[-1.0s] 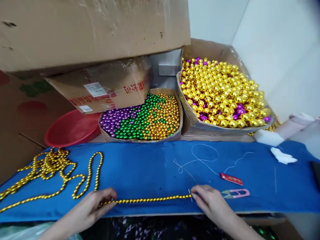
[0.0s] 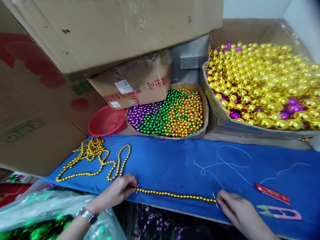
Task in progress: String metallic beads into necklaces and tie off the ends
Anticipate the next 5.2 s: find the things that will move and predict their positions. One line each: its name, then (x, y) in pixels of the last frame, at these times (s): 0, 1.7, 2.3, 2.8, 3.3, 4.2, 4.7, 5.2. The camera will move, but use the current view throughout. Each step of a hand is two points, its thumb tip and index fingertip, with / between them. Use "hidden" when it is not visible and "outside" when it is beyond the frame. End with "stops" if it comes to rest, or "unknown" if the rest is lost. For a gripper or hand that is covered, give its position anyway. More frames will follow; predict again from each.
short gold bead strand on white thread: (175, 195) (196, 156) (226, 154) (261, 151) stops
long gold bead strand: (95, 157) (88, 155) (99, 148) (106, 144) (94, 150) (95, 150) (142, 146) (142, 146)
pink thread snips: (280, 213) (280, 213) (280, 213) (276, 206) (227, 175) (216, 158) (209, 179) (255, 212)
left hand: (135, 188)/(135, 190) (161, 158)/(159, 163) unknown
right hand: (219, 200)/(219, 205) (174, 165)/(170, 158) (241, 146)/(241, 142) (278, 206)/(267, 197) (228, 180)/(220, 172) (212, 164)/(212, 158) (217, 183)/(215, 179) unknown

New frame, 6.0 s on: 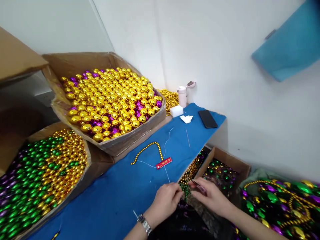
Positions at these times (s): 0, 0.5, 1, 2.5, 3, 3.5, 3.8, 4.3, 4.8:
short gold bead strand on white thread: (151, 144) (151, 144) (151, 144) (151, 144) (146, 148) (125, 173) (122, 179) (115, 187) (109, 194)
pink thread snips: (198, 187) (201, 197) (192, 195) (167, 181) (174, 151) (177, 158) stops
long beading needle: (188, 137) (188, 137) (188, 137) (188, 137) (188, 137) (185, 135) (185, 140) (115, 212) (106, 228)
left hand: (181, 191)/(181, 197) (180, 192)/(181, 198) (179, 191)/(182, 196) (160, 183)/(164, 188) (112, 162)/(115, 163) (109, 187)/(113, 186) (108, 195)/(115, 197) (87, 226)/(98, 226) outside
right hand: (193, 193)/(190, 187) (198, 200)/(196, 198) (191, 198)/(191, 194) (169, 181)/(165, 184) (171, 154)/(170, 151) (188, 145)/(186, 142) (185, 141)/(182, 144) (118, 219)/(111, 224) (110, 233)/(103, 239)

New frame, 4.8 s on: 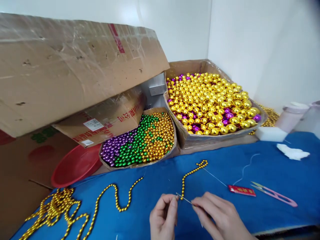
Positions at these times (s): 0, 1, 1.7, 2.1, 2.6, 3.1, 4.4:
short gold bead strand on white thread: (188, 174) (188, 174) (186, 176) (201, 146) (205, 145) (212, 160) (212, 160)
long beading needle: (186, 200) (187, 203) (210, 168) (210, 93) outside (197, 70) hidden
left hand: (177, 198)/(178, 200) (177, 197)/(180, 197) (179, 167)/(180, 171) (173, 138)/(174, 144) (206, 112)/(204, 119) (192, 153)/(194, 159) (147, 157)/(148, 153)
right hand: (199, 209)/(191, 208) (198, 210)/(192, 212) (189, 172)/(181, 171) (200, 103)/(199, 111) (218, 19)/(210, 31) (190, 91)/(190, 98) unknown

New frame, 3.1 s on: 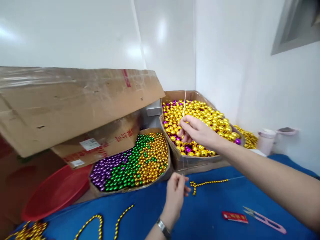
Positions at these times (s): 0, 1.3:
left hand: (184, 175)/(186, 181) (142, 179)/(143, 174)

